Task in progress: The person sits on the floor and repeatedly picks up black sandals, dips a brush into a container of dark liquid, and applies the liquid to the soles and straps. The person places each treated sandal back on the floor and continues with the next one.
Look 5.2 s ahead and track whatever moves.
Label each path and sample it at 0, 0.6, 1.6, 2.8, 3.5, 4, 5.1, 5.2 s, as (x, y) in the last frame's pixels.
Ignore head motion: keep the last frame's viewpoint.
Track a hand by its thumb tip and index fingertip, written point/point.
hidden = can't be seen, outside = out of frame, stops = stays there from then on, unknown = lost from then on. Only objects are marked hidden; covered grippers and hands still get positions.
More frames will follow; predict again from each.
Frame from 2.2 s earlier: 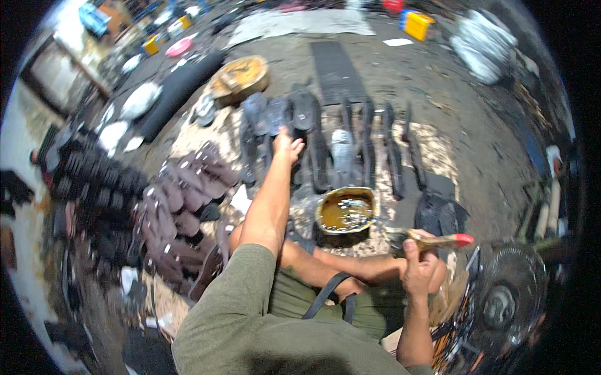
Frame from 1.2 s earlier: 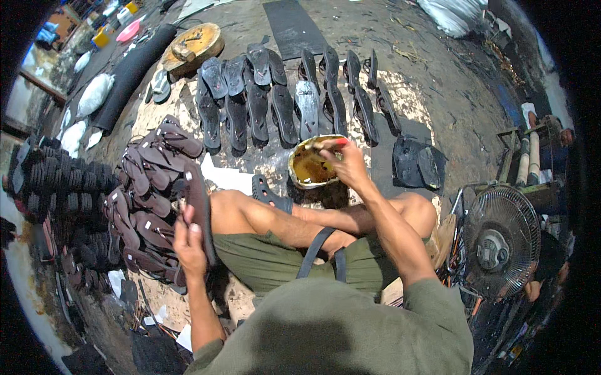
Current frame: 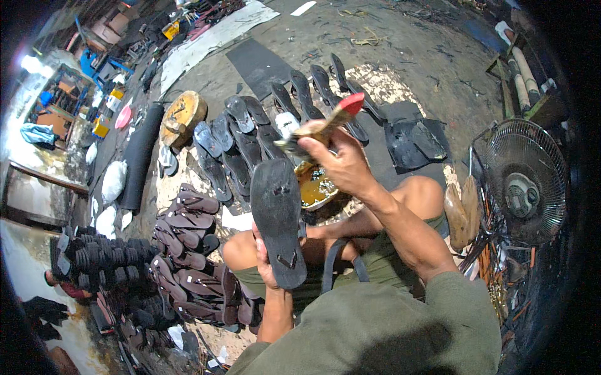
glue brush with red-tipped handle: (319, 129) (295, 211) (390, 175) (330, 136) (310, 151) (305, 243) (397, 158) (388, 151)
black-soled sandal: (278, 221) (275, 189) (259, 107) stops
black-soled sandal: hidden hidden hidden (253, 224) (279, 226) (245, 192) (296, 89) (296, 89)
left hand: (256, 248)/(253, 218) (253, 200)/(265, 181) (212, 163)/(212, 163) (231, 233)/(247, 215) (257, 236)/(266, 213) (218, 201)/(242, 179) (222, 161)/(232, 165) (172, 229)/(170, 228)
right hand: (305, 144)/(301, 134) (294, 223)/(286, 211) (372, 184)/(371, 177) (315, 145)/(314, 147) (293, 168)/(292, 157) (293, 260)/(288, 248) (385, 167)/(384, 165) (376, 159)/(373, 152)

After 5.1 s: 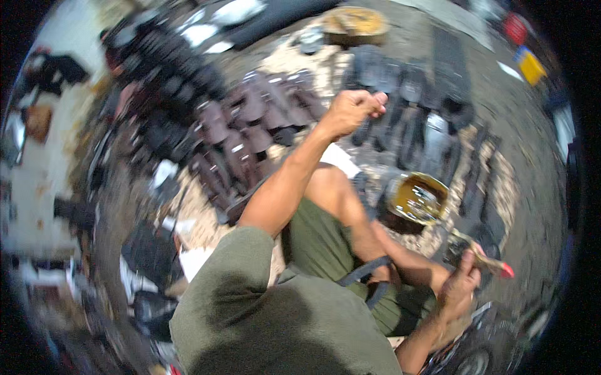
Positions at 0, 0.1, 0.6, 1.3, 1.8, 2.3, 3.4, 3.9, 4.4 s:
glue brush with red-tipped handle: (479, 257) (480, 245) (451, 188) (505, 214) (440, 207) (482, 184) (474, 306) (476, 258) (418, 188)
black-soled sandal: hidden hidden (212, 188) (311, 171) (392, 193) (391, 211) (475, 118) stops
black-soled sandal: hidden hidden hidden hidden hidden hidden hidden (234, 99) (256, 112)
left hand: (381, 100)/(380, 110) (271, 100)/(267, 96) (201, 187)/(199, 185) (289, 173)/(299, 151) (369, 181)/(389, 172) (360, 199)/(381, 186) (457, 115)/(455, 125) (252, 85)/(238, 83) (247, 113)/(249, 105)
right hand: (469, 253)/(466, 247) (471, 240)/(471, 231) (441, 192)/(442, 187) (502, 208)/(494, 202) (420, 212)/(429, 203) (461, 185)/(473, 172) (461, 299)/(467, 289) (462, 253)/(462, 244) (417, 196)/(421, 192)

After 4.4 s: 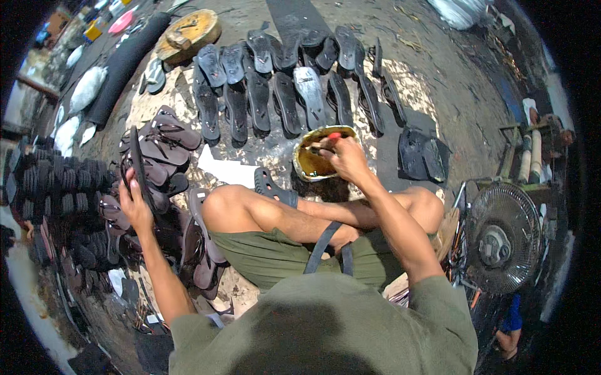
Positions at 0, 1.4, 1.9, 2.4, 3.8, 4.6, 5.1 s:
glue brush with red-tipped handle: (324, 144) (382, 113) (329, 173) (471, 213) (344, 133) (321, 185) (382, 132)
black-soled sandal: (140, 176) (284, 188) (293, 155) (359, 68) (371, 53) stops
black-soled sandal: hidden hidden hidden hidden (145, 270) (273, 186) (286, 200)
left hand: (135, 181)/(133, 172) (263, 198)/(277, 169) (281, 147)/(301, 136) (361, 63)/(372, 68) (136, 283)/(138, 271) (245, 200)/(256, 169) (256, 210)/(265, 183)
right hand: (327, 152)/(330, 146) (364, 130)/(364, 116) (324, 188)/(329, 171) (453, 211)/(458, 200) (335, 142)/(336, 134) (297, 196)/(298, 183) (352, 149)/(350, 135)

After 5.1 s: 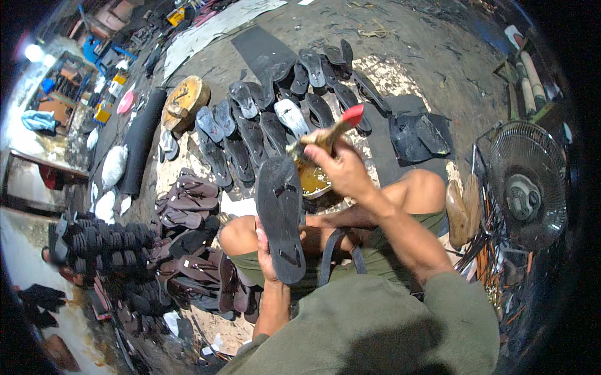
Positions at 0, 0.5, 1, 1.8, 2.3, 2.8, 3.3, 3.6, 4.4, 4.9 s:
glue brush with red-tipped handle: (325, 135) (309, 227) (343, 187) (376, 131) (319, 152) (383, 103) (326, 107) (325, 113) (289, 196) (375, 163)
black-soled sandal: (281, 219) (256, 183) (273, 143) (269, 128) stops
black-soled sandal: hidden hidden hidden (202, 270) (226, 239) (221, 209) (290, 204) (281, 206) (276, 177) (255, 137)
left hand: (254, 232)/(260, 210) (232, 195)/(238, 175) (253, 146)/(270, 139) (215, 276)/(209, 278) (215, 254)/(207, 250) (218, 229)/(222, 208) (261, 226)/(270, 199) (253, 229)/(262, 204) (256, 186)/(271, 170) (235, 163)/(243, 163)
right hand: (302, 161)/(299, 150) (293, 245)/(288, 230) (319, 210)/(316, 201) (360, 141)/(361, 130) (318, 161)/(318, 153) (359, 108)/(358, 113) (305, 131)/(304, 128) (304, 135)/(303, 123) (290, 213)/(284, 197) (351, 177)/(354, 165)

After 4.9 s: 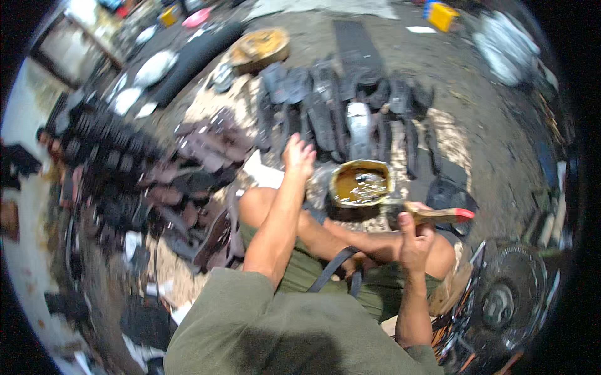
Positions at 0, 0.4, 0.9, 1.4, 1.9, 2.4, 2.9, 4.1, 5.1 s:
glue brush with red-tipped handle: (428, 217) (450, 199) (363, 175) (450, 176) (370, 146) (394, 174) (353, 218) (458, 243) (463, 229)
black-soled sandal: (202, 181) (200, 181) (231, 214) (237, 215) (311, 197) (319, 204) (310, 172) (366, 151) (362, 125)
left hand: (293, 131)/(298, 134) (206, 174)/(198, 160) (209, 212)/(207, 200) (244, 232)/(226, 222) (278, 196)/(290, 173) (281, 204)/(293, 181) (270, 167)/(288, 148) (347, 131)/(366, 137) (374, 140)/(372, 134)
right hand: (404, 215)/(409, 206) (432, 204)/(435, 198) (367, 186)/(370, 179) (438, 183)/(441, 173) (353, 158)/(356, 147) (383, 170)/(377, 158) (328, 234)/(328, 219) (434, 237)/(436, 228) (448, 221)/(447, 216)

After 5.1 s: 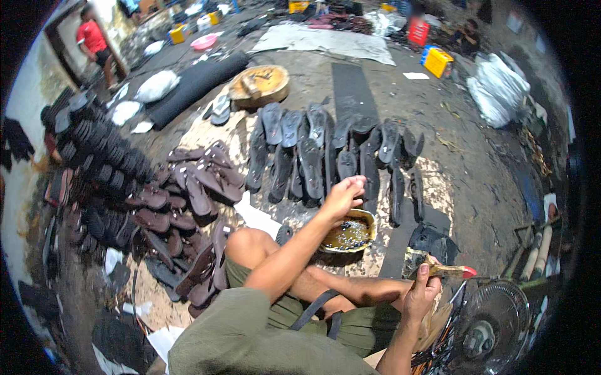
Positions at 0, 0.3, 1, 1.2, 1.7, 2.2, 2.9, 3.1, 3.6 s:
glue brush with red-tipped handle: (439, 270) (411, 239) (377, 218) (382, 221) (371, 211) (397, 197) (389, 213) (369, 205) (335, 218)
black-soled sandal: hidden (215, 243) (222, 232) (209, 241) (217, 256) (275, 234) (295, 252) (297, 243) (319, 234)
left hand: (354, 188)/(353, 181) (214, 262)/(199, 247) (227, 253)/(222, 241) (213, 248)/(201, 241) (225, 268)/(213, 247) (241, 232)/(264, 217) (266, 254)/(281, 232) (268, 242)/(288, 223) (296, 219)/(321, 209)
right hand: (424, 264)/(424, 259) (396, 240)/(393, 234) (362, 220)/(360, 220) (366, 223)/(364, 225) (358, 223)/(358, 215) (381, 204)/(376, 204) (365, 221)/(366, 207) (347, 223)/(353, 209) (327, 239)/(328, 230)

